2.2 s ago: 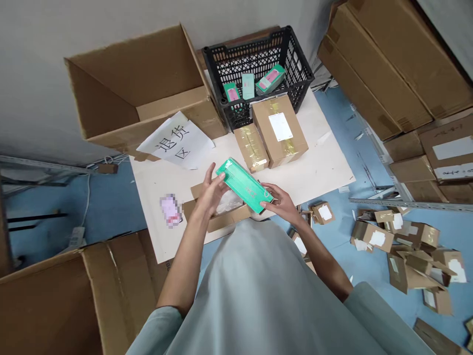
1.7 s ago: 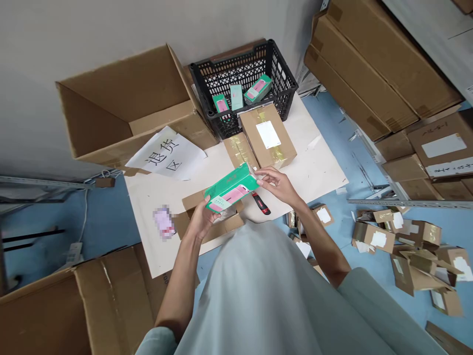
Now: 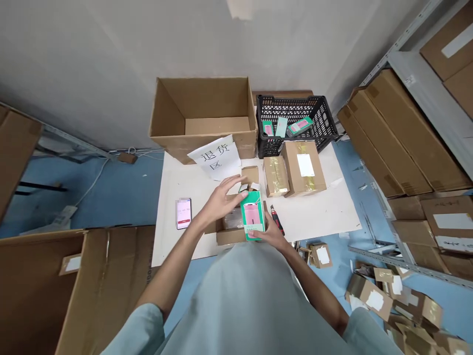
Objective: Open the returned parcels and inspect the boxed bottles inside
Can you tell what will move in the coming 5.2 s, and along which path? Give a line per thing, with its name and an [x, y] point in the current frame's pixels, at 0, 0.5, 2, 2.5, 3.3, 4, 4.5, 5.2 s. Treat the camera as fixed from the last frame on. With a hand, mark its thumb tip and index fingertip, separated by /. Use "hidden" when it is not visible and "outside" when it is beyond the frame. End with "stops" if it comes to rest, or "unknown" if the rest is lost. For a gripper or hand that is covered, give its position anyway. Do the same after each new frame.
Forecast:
green and pink product box: [253, 215] [227, 220] [181, 243] [204, 243] [293, 224] [342, 242] stops
pale green bottle: hidden hidden hidden [213, 203] [239, 188] [281, 198] [294, 214] [296, 205]
left hand: [247, 195]/[247, 179] [233, 188]/[241, 186] [207, 221]/[216, 211] [205, 198]/[206, 194] [220, 172]/[219, 169] [274, 178]/[265, 175] [287, 190]/[284, 183] [294, 186]/[283, 178]

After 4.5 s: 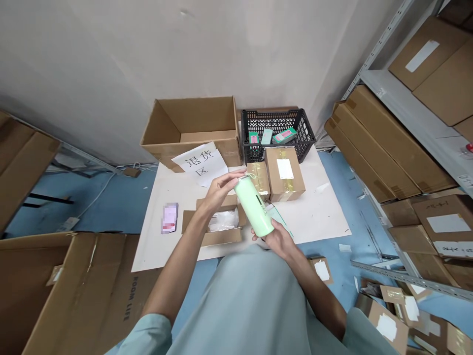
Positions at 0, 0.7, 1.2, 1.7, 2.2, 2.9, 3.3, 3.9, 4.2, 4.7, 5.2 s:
pale green bottle: [253, 206] [261, 201] [266, 198] [263, 200] [262, 200] [260, 202] [261, 202] [264, 204] [256, 203] [241, 205] [252, 205]
left hand: [240, 180]/[245, 178] [254, 180]/[250, 175] [250, 177]/[247, 171] [254, 179]/[253, 175] [253, 180]/[252, 179] [251, 182]/[249, 178] [254, 184]/[250, 179] [252, 183]/[252, 180] [243, 185]/[242, 181] [233, 192]/[227, 187] [245, 190]/[241, 182]
right hand: [269, 218]/[256, 218] [264, 227]/[275, 205] [279, 214]/[272, 214] [279, 211]/[268, 213] [262, 223]/[269, 205] [275, 213]/[268, 208] [263, 223]/[272, 206] [278, 213]/[264, 220] [275, 215]/[267, 219] [280, 235]/[286, 227] [278, 238]/[284, 222]

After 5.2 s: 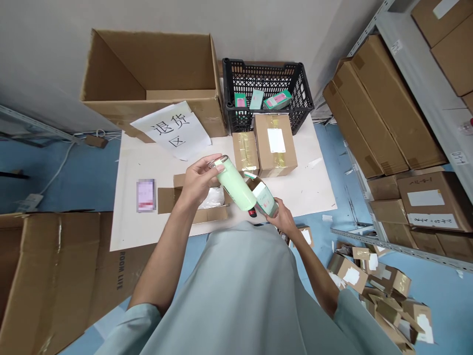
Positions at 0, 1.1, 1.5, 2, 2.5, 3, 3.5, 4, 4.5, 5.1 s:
green and pink product box: [264, 198] [251, 196] [245, 198] [242, 199] [243, 203] [243, 206] [243, 207] [246, 206] stops
left hand: [224, 166]/[221, 156] [243, 179]/[237, 161] [238, 180]/[236, 166] [238, 180]/[236, 177] [230, 168]/[227, 162] [240, 181]/[238, 184] [225, 167]/[226, 160] [240, 182]/[238, 182] [242, 181]/[241, 184] [233, 184]/[240, 174]
right hand: [265, 216]/[271, 199] [255, 216]/[261, 195] [251, 220]/[257, 198] [249, 216]/[253, 196] [251, 216]/[252, 200] [252, 221]/[251, 203] [252, 222]/[251, 205] [254, 221]/[252, 203] [254, 219]/[250, 203] [260, 209]/[254, 213]

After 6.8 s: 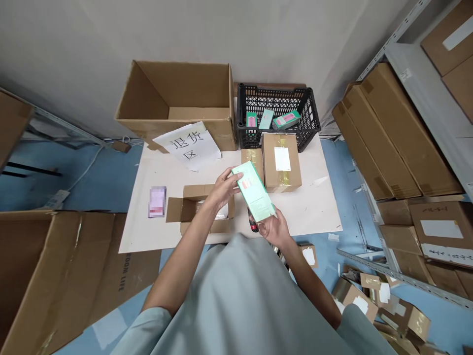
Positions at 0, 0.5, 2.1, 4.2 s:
green and pink product box: [253, 191] [255, 191] [261, 118] [261, 118]
left hand: [244, 174]/[241, 170] [256, 166]/[248, 158] [171, 209]/[183, 205] [233, 246]/[237, 241]
right hand: [271, 204]/[255, 210] [264, 201]/[261, 193] unknown

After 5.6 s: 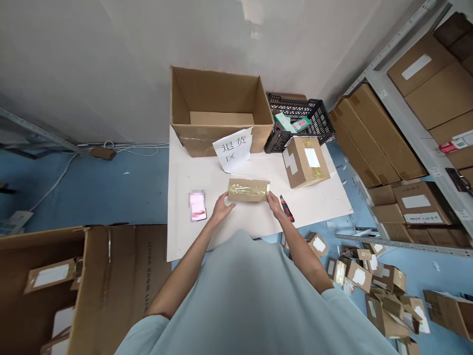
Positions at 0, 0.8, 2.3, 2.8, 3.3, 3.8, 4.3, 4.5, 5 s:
small narrow taped parcel: [248, 190] [247, 215] [248, 204] [250, 210] [260, 206] [257, 206] [241, 209] [235, 212] [242, 208]
left hand: [236, 204]/[231, 190] [233, 230]/[226, 220] [232, 213]/[228, 210] [236, 223]/[232, 217] [266, 225]/[266, 214] [255, 223]/[253, 207] [223, 223]/[219, 215] [213, 222]/[210, 218] [226, 218]/[220, 217]
right hand: [267, 190]/[261, 191] [269, 216]/[266, 211] [267, 202]/[266, 198] [270, 207]/[268, 205] [281, 205]/[280, 201] [279, 205]/[277, 202] [255, 219]/[251, 210] [236, 229]/[231, 217] [264, 204]/[262, 203]

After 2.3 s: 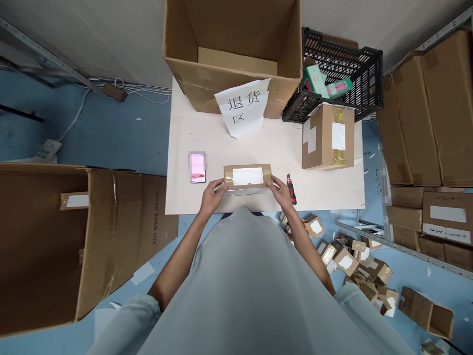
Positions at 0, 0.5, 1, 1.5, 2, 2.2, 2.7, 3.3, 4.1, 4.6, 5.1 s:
small narrow taped parcel: [248, 177] [249, 184] [261, 182] [257, 181] [238, 182] [231, 184] [241, 181] [250, 190] [250, 168] [244, 182] [248, 177]
left hand: [227, 185]/[225, 180] [230, 195]/[228, 188] [260, 206]/[263, 195] [250, 201]/[251, 183] [217, 192]/[215, 183] [207, 189]/[206, 183] [221, 187]/[216, 185] [231, 199]/[225, 198] [230, 157]/[229, 161] [224, 182]/[225, 180] [237, 176]/[235, 164]
right hand: [268, 181]/[269, 174] [271, 187]/[270, 183] [284, 186]/[285, 181] [282, 186]/[281, 181] [251, 196]/[248, 186] [227, 203]/[224, 189] [264, 182]/[263, 180] [272, 203]/[271, 200] [273, 161]/[273, 170] [267, 183]/[266, 186] [289, 176]/[288, 174]

